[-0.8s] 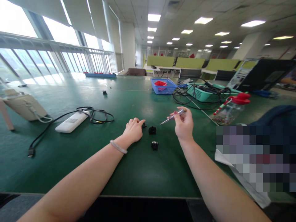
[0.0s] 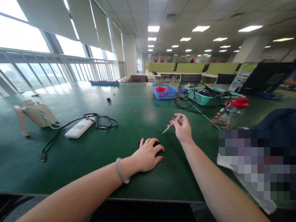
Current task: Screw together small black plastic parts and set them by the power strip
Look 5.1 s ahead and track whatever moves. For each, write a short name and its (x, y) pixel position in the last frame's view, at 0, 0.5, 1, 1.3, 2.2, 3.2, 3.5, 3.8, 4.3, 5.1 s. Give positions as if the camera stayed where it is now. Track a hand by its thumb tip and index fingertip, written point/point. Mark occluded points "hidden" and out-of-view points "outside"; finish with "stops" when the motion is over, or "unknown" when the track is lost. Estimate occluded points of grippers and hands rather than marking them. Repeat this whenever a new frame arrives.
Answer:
small black switch with metal pins: (159, 152) (111, 149) (56, 145) (64, 148) hidden hidden hidden hidden hidden hidden
black plastic socket block: (156, 145) (91, 151) (78, 150) (78, 150) (78, 151) hidden hidden (74, 154) (71, 155) (72, 155)
black plastic mounting frame: (140, 144) (84, 161) (65, 157) (65, 157) (70, 154) hidden hidden hidden hidden (66, 157)
left hand: (163, 159)/(164, 152) (88, 162)/(92, 161) (65, 145)/(67, 141) (69, 147)/(72, 142) (74, 153)/(82, 145) (80, 153)/(87, 146) (73, 155)/(82, 149) (68, 154)/(79, 147) (67, 158)/(77, 148) (70, 158)/(78, 149)

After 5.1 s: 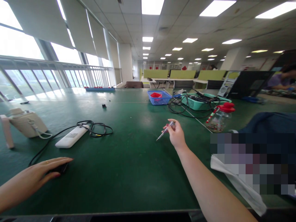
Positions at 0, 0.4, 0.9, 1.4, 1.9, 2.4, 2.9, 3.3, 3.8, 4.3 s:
slim silver screwdriver: (166, 130) (166, 130) (165, 130) (165, 129) (158, 133) (141, 151) (151, 136) (157, 132) (157, 132) (161, 129)
black plastic socket block: (62, 167) (63, 166) (72, 159) (150, 141) (149, 140) (145, 139) (147, 140) stops
black plastic mounting frame: (55, 170) (55, 168) (65, 161) (148, 141) (145, 140) stops
left hand: (60, 171)/(70, 159) (60, 169)/(69, 158) (69, 165)/(76, 153) (150, 143)/(153, 137) (150, 145)/(151, 137) (148, 143)/(151, 138) (149, 143)/(150, 139) (150, 144)/(150, 137) (150, 145)/(150, 137) (149, 144)/(150, 134)
right hand: (166, 123)/(168, 121) (166, 123)/(168, 121) (165, 123)/(168, 121) (166, 124)/(168, 121) (158, 130)/(159, 127) (142, 151)/(139, 151) (149, 138)/(148, 137) (159, 128)/(161, 127) (157, 129)/(159, 128) (161, 126)/(164, 126)

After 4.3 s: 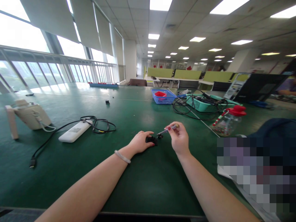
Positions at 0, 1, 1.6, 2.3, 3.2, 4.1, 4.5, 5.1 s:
slim silver screwdriver: (167, 129) (165, 131) (164, 132) (165, 133) (162, 134) (164, 131) (161, 133) (182, 128)
small black switch with metal pins: (160, 136) hidden hidden hidden hidden hidden hidden (170, 134)
left hand: (154, 144)/(154, 134) (153, 145)/(155, 137) (153, 145)/(155, 137) (152, 144)/(154, 136) (153, 145)/(155, 137) (153, 145)/(155, 137) (153, 144)/(156, 136) (143, 137)/(150, 131)
right hand: (168, 126)/(171, 126) (166, 127)/(169, 127) (164, 128)/(167, 128) (164, 128)/(169, 127) (160, 133)/(161, 129) (164, 128)/(166, 127) (159, 133)/(159, 131) (184, 123)/(186, 120)

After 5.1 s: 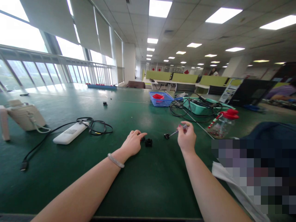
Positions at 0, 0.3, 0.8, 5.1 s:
slim silver screwdriver: (178, 130) (175, 130) (166, 131) (170, 132)
small black switch with metal pins: (167, 136) (166, 136) (153, 140) hidden
black plastic socket block: (149, 142) (149, 142) (149, 143) (49, 162)
black plastic mounting frame: (143, 139) (140, 141) hidden (38, 160)
left hand: (140, 139)/(147, 133) (137, 142)/(144, 137) (156, 149)/(155, 132) (39, 157)/(44, 150)
right hand: (180, 125)/(182, 123) (176, 127)/(177, 124) (169, 128)/(170, 126) (173, 127)/(174, 125)

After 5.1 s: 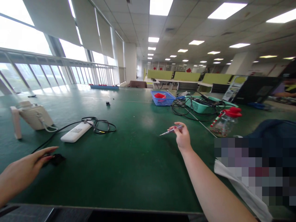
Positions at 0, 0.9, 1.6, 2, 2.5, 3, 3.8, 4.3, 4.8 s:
slim silver screwdriver: (172, 130) (172, 130) (172, 130) (172, 130) (171, 130) (172, 130) (168, 131) (164, 133) (155, 143)
black plastic socket block: (58, 159) (58, 161) (61, 160) (62, 161) (64, 158) (64, 159) (154, 138) (153, 138) (150, 137)
black plastic mounting frame: (48, 157) hidden (51, 160) (56, 155) (58, 160) (56, 161) (152, 137) (149, 138) (148, 138)
left hand: (49, 154)/(53, 148) (54, 162)/(62, 154) (48, 162)/(55, 153) (49, 161)/(60, 148) (65, 161)/(69, 147) (61, 159)/(66, 151) (154, 141)/(155, 133) (153, 143)/(154, 135) (153, 142)/(154, 136)
right hand: (174, 125)/(176, 124) (174, 125)/(176, 124) (175, 125)/(176, 124) (174, 125)/(176, 124) (174, 125)/(175, 124) (174, 125)/(176, 124) (169, 127)/(171, 125) (164, 130)/(164, 128) (154, 143)/(150, 144)

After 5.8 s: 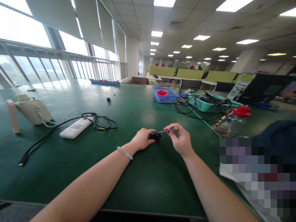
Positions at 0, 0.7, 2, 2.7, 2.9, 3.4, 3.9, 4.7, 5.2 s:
slim silver screwdriver: (168, 130) (167, 131) (164, 132) (183, 130) (176, 131) (185, 128) (183, 129) (180, 130) (178, 129)
small black switch with metal pins: (159, 136) hidden hidden (172, 140) (169, 142) (169, 143) (153, 153) (69, 143) (62, 152)
black plastic socket block: (154, 137) (155, 137) (154, 138) (154, 138) (154, 138) (161, 140) (131, 144) (70, 153) (70, 153)
black plastic mounting frame: (150, 136) (151, 137) (150, 138) (147, 136) (147, 136) (145, 141) (130, 150) (86, 155) (57, 159)
left hand: (155, 141)/(156, 131) (155, 143)/(156, 134) (155, 142)/(157, 134) (144, 136)/(149, 132) (149, 138)/(151, 134) (173, 148)/(169, 138) (156, 155)/(156, 152) (68, 145)/(76, 140) (60, 149)/(66, 145)
right hand: (167, 129)/(168, 130) (166, 128)/(168, 129) (164, 129)/(165, 129) (183, 124)/(183, 124) (176, 125)/(176, 125) (188, 122)/(188, 122) (185, 123)/(184, 122) (181, 124)/(180, 122) (179, 124)/(179, 122)

